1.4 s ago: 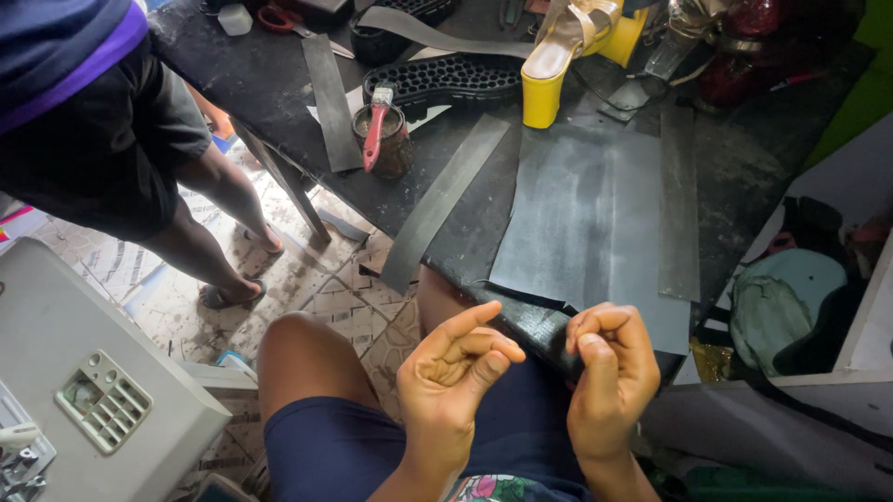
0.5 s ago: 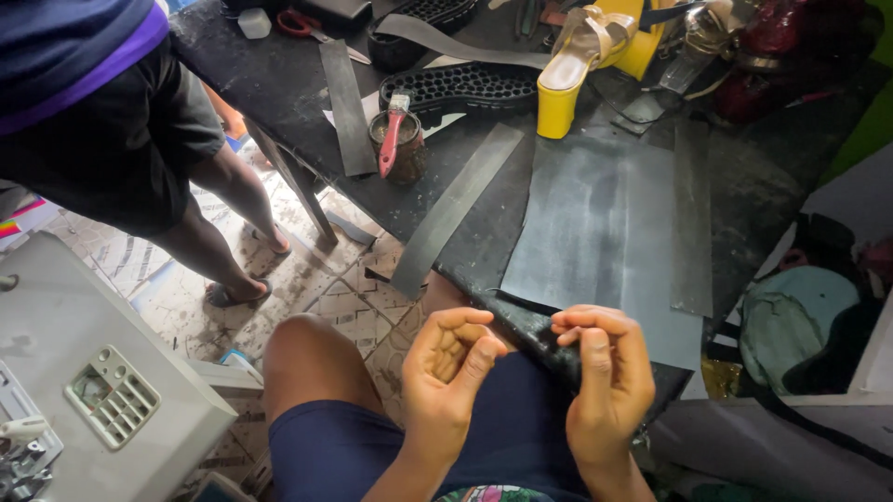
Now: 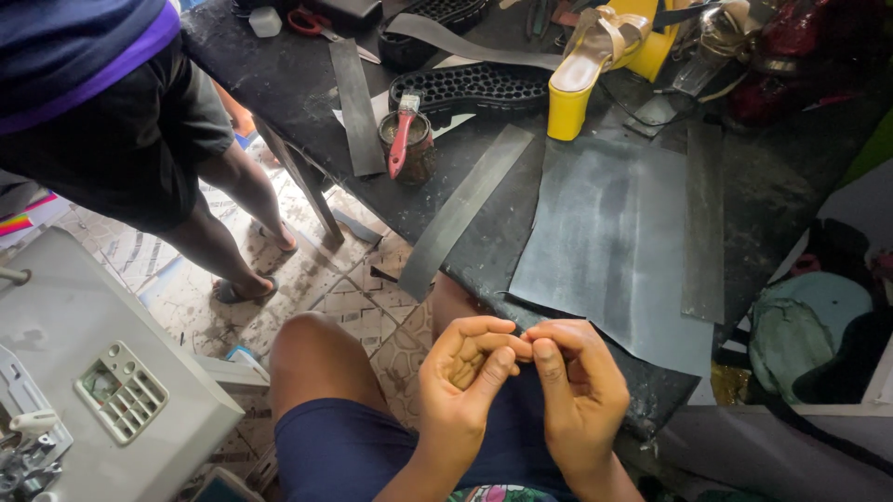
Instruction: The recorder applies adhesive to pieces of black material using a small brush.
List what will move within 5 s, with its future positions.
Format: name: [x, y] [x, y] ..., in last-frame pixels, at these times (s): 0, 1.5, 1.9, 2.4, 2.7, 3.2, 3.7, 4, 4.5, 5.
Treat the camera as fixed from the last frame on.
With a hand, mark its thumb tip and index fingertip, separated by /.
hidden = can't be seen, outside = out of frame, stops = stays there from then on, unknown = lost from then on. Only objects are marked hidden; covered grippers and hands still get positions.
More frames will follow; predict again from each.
left hand: [507, 350]/[507, 326] [501, 370]/[523, 326] [527, 376]/[535, 327] [512, 318]/[494, 272] [492, 242]/[493, 228] [523, 304]/[531, 274] [580, 265]/[582, 175] [616, 229]/[609, 158] [598, 284]/[595, 207] [571, 344]/[579, 263]
right hand: [544, 343]/[537, 335] [588, 336]/[550, 360] [602, 330]/[567, 368] [712, 263]/[698, 276] [696, 120]/[711, 105] [638, 102]/[646, 92] [701, 103]/[702, 95] [714, 102]/[713, 96] [714, 98]/[711, 92] [708, 95]/[704, 90]

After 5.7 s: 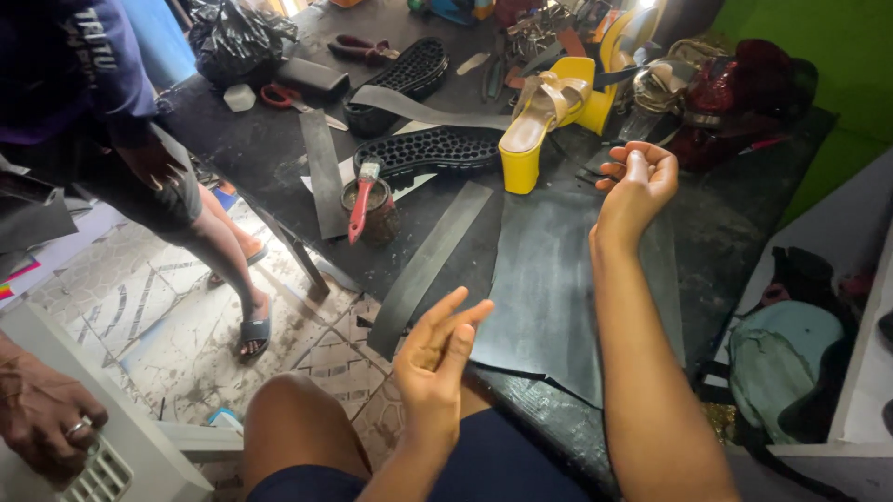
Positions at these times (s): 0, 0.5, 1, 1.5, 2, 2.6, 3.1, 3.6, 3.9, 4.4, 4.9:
yellow platform sandal with gold straps: [544, 119] [544, 119] [540, 110] [533, 97] [545, 98] stops
large gray-black leather sheet: [569, 293] [569, 293] [569, 293] [558, 297] [574, 305] [583, 314] [650, 339] [593, 390] [596, 401] [564, 384] [563, 367]
long black material strip: [666, 273] [666, 273] [666, 273] [666, 273] [666, 273] [685, 309] [888, 345] [892, 398] [883, 455] [669, 385] [659, 409]
left hand: [474, 331]/[475, 294] [477, 316]/[473, 294] [493, 348]/[476, 305] [493, 347]/[479, 311] [495, 346]/[480, 308] [513, 344]/[508, 302] [622, 346]/[627, 283] [493, 449]/[477, 386] [506, 421]/[493, 381] [519, 316]/[528, 284] [512, 258]/[527, 232]
right hand: [636, 151]/[633, 146] [543, 173]/[559, 159] [497, 157]/[530, 143] [500, 132]/[524, 121] [668, 229]/[692, 231] [691, 234]/[702, 234] [870, 268]/[873, 266] [850, 296]/[844, 283] [839, 298]/[799, 291] [668, 323]/[650, 317] [659, 332]/[641, 334]

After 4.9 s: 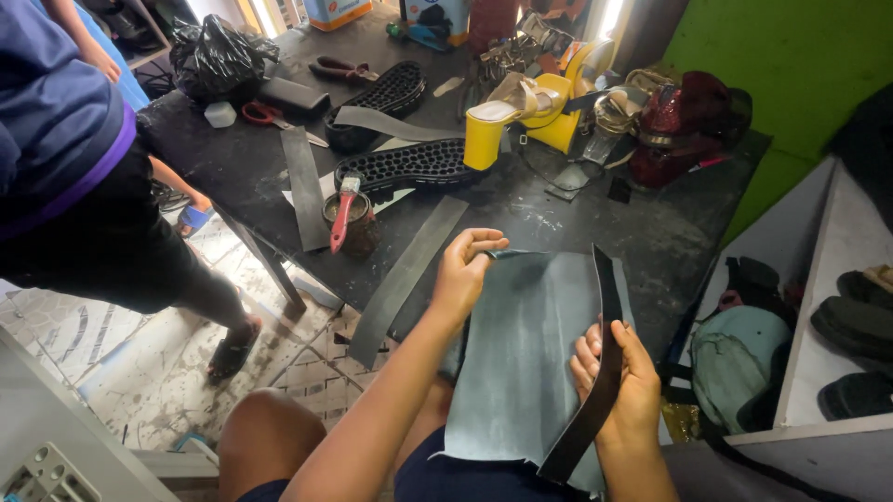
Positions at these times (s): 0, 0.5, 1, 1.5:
long black material strip: [610, 363] [605, 350] [616, 339] [627, 296]
left hand: [486, 260]/[498, 236] [498, 230]/[514, 237] [483, 232]/[483, 242] [481, 231]/[478, 251]
right hand: [621, 323]/[605, 326] [619, 320]/[606, 336] [646, 297]/[632, 325] [745, 275]/[727, 281]

